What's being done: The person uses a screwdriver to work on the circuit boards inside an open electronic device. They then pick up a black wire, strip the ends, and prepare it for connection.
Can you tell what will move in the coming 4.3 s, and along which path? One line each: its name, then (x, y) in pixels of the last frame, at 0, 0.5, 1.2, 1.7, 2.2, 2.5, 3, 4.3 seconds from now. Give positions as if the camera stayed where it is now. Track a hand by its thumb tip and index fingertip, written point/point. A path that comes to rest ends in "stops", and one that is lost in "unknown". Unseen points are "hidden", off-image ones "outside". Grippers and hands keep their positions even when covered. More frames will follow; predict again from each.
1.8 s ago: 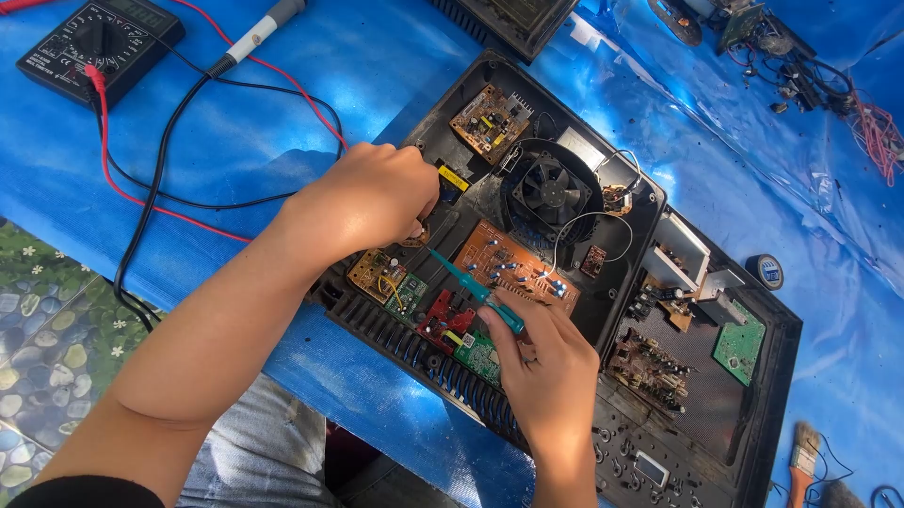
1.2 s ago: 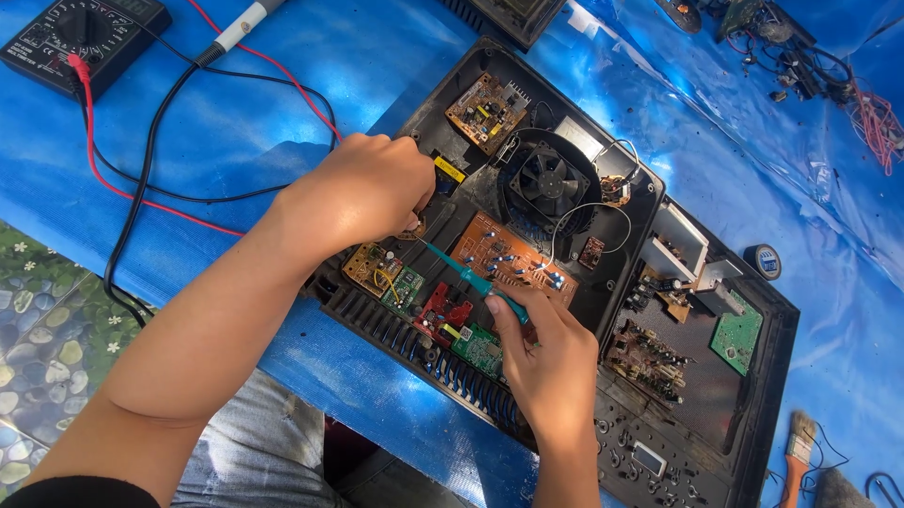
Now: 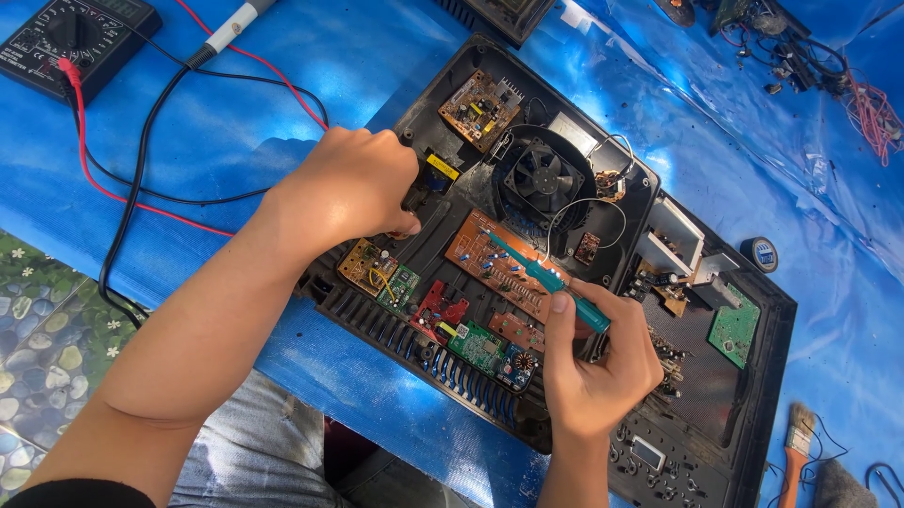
teal screwdriver: (548, 281) (553, 284) (546, 282) (546, 283) (544, 283) (545, 285) (550, 295) (552, 315)
left hand: (413, 229)/(367, 207) (396, 224)/(374, 200) (400, 233)/(374, 207) (409, 235)/(374, 212) (412, 235)/(372, 219) (414, 238)/(371, 222) (432, 174)/(381, 200) (427, 174)/(407, 160)
right hand: (563, 298)/(571, 287) (566, 302)/(573, 287) (562, 301)/(571, 290) (562, 301)/(570, 290) (560, 300)/(567, 288) (561, 301)/(569, 289) (560, 309)/(572, 298) (568, 321)/(579, 308)

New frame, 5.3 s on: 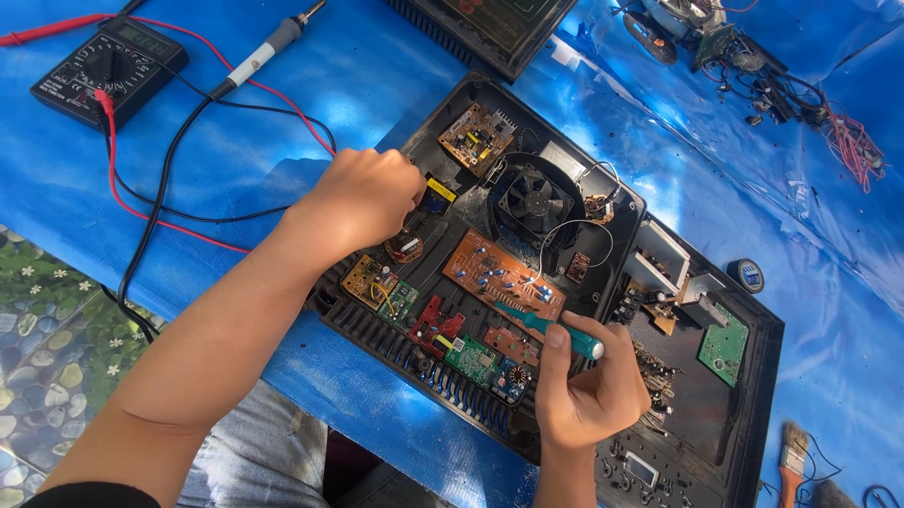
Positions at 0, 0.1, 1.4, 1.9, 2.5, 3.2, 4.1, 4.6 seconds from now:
teal screwdriver: (542, 326) (543, 325) (450, 251) (455, 254) (454, 253) (461, 252) (456, 248) (452, 243)
left hand: (363, 197)/(383, 203) (377, 200)/(401, 210) (392, 194)/(386, 211) stops
right hand: (556, 336)/(566, 322) (556, 334)/(566, 320) (457, 266)/(444, 240) (460, 267)/(450, 240) (460, 265)/(452, 240) (465, 261)/(457, 239) (457, 258)/(452, 238) (455, 257)/(449, 235)

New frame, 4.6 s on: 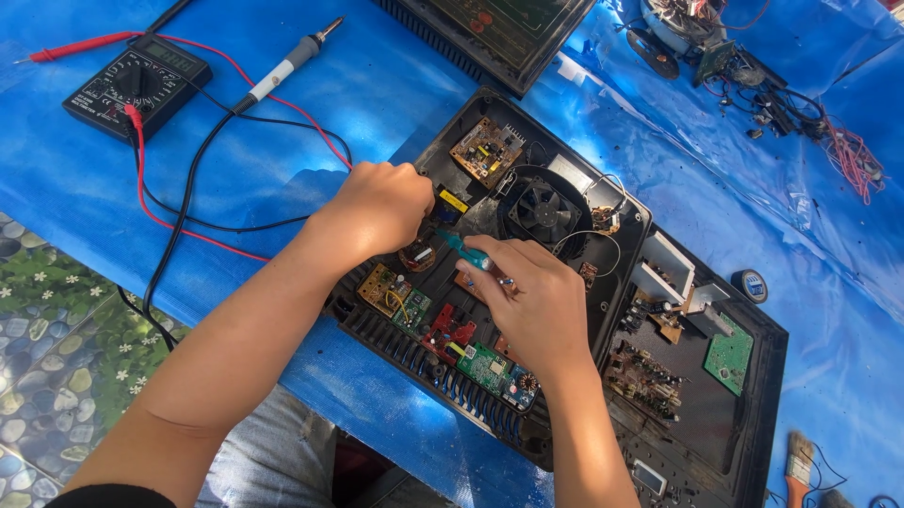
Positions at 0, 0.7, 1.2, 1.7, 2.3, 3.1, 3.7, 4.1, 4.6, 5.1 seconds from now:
teal screwdriver: (466, 251) (467, 252) (470, 255) (470, 251) (491, 265) (573, 316) (573, 321) (582, 324) stops
left hand: (407, 201)/(402, 218) (409, 203)/(403, 217) (413, 203)/(401, 217) (412, 206)/(398, 219) (426, 215)/(413, 217) (420, 224)/(401, 213) (389, 200)/(400, 206) (398, 195)/(396, 205) (380, 194)/(397, 201) (421, 204)/(409, 136)
right hand: (469, 265)/(463, 243) (469, 263)/(464, 243) (469, 263)/(465, 245) (469, 259)/(465, 239) (486, 277)/(483, 255) (590, 339)/(597, 323) (591, 341)/(598, 329) (602, 345)/(608, 332) stops

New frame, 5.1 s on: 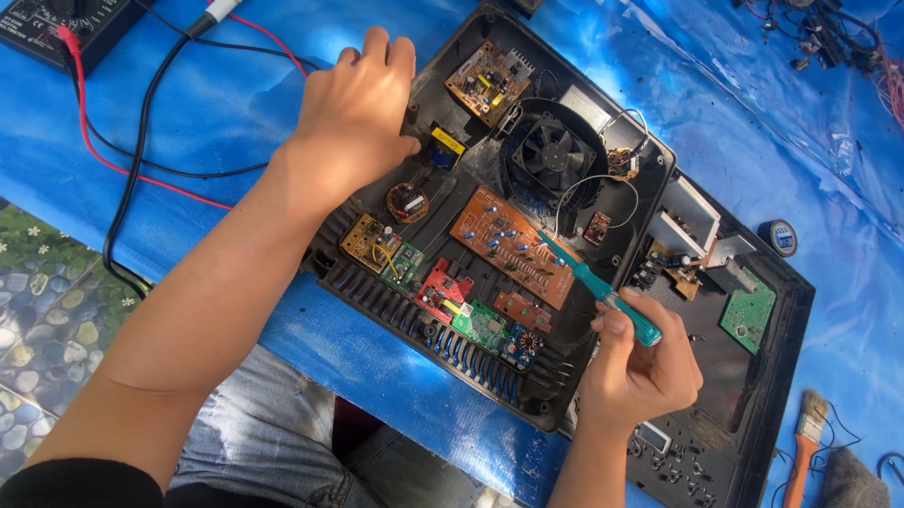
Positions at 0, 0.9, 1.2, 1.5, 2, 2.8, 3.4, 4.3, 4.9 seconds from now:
teal screwdriver: (596, 286) (600, 287) (604, 288) (603, 289) (597, 288) (598, 291) (596, 301) (594, 295) (699, 231)
left hand: (414, 149)/(396, 66) (386, 127)/(359, 112) (375, 118)/(366, 123) (360, 115)/(332, 113) (358, 112)/(338, 116) (378, 72)/(357, 107) (698, 213)/(622, 231) (317, 228)/(331, 200) (458, 176)/(441, 147)
right hand: (621, 312)/(625, 297) (622, 312)/(627, 300) (624, 312)/(627, 299) (623, 314)/(625, 298) (621, 313)/(626, 299) (620, 313)/(624, 299) (607, 319)/(607, 302) (614, 322)/(616, 301) (753, 220)/(806, 202)

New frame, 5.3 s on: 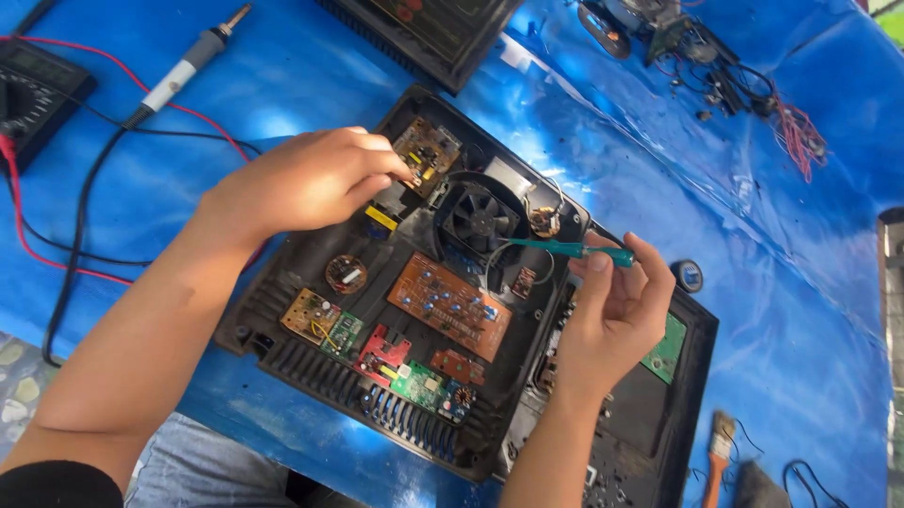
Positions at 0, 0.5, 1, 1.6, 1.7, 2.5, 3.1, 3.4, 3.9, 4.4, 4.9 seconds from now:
teal screwdriver: (571, 250) (538, 231) (530, 225) (524, 231) (523, 229) (571, 263) (512, 281) (504, 289) (538, 315) (514, 327) (513, 330)
left hand: (387, 178)/(402, 181) (401, 208)/(412, 205) (400, 206)/(392, 219) (396, 204)/(377, 222) (396, 204)/(377, 222) (398, 206)/(393, 219) (398, 201)/(404, 207) (401, 208)/(411, 207) (407, 237)/(418, 221) (424, 328)/(437, 299) (420, 315)/(439, 292)
right hand: (604, 255)/(629, 238) (560, 238)/(581, 225) (552, 233)/(570, 216) (535, 235)/(541, 219) (536, 235)/(541, 220) (600, 250)/(604, 244) (530, 260)/(545, 247) (520, 268)/(529, 252) (575, 305)/(576, 298) (535, 322)/(541, 313) (533, 325)/(541, 317)

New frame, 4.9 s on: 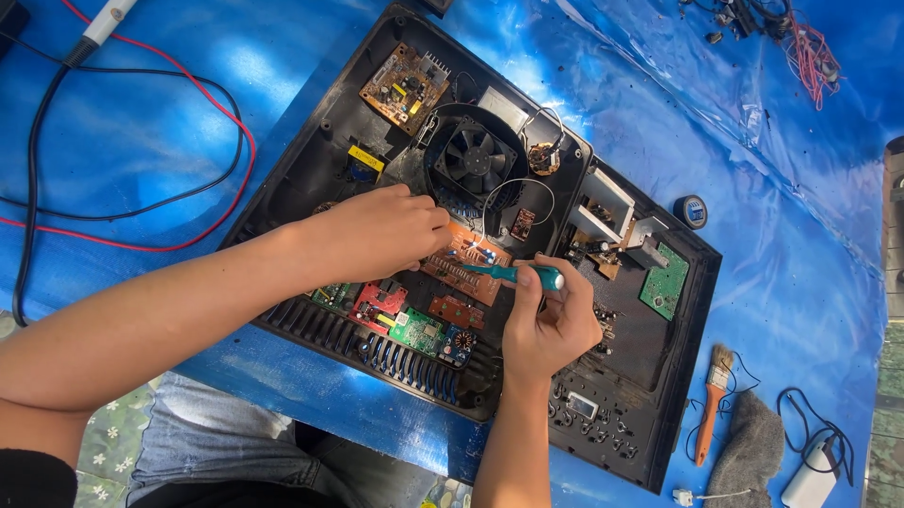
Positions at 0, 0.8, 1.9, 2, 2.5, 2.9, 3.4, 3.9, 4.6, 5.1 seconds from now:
teal screwdriver: (510, 274) (492, 268) (494, 270) (494, 271) (490, 273) (504, 278) (511, 279) (506, 279) (521, 281) (515, 277)
right hand: (531, 267)/(539, 258) (509, 263)/(518, 247) (503, 264)/(517, 251) (499, 264)/(516, 254) (496, 267)/(519, 259) (511, 269)/(531, 263) (519, 267)/(538, 262) (511, 265)/(534, 266) (528, 265)/(549, 266) (523, 265)/(538, 258)

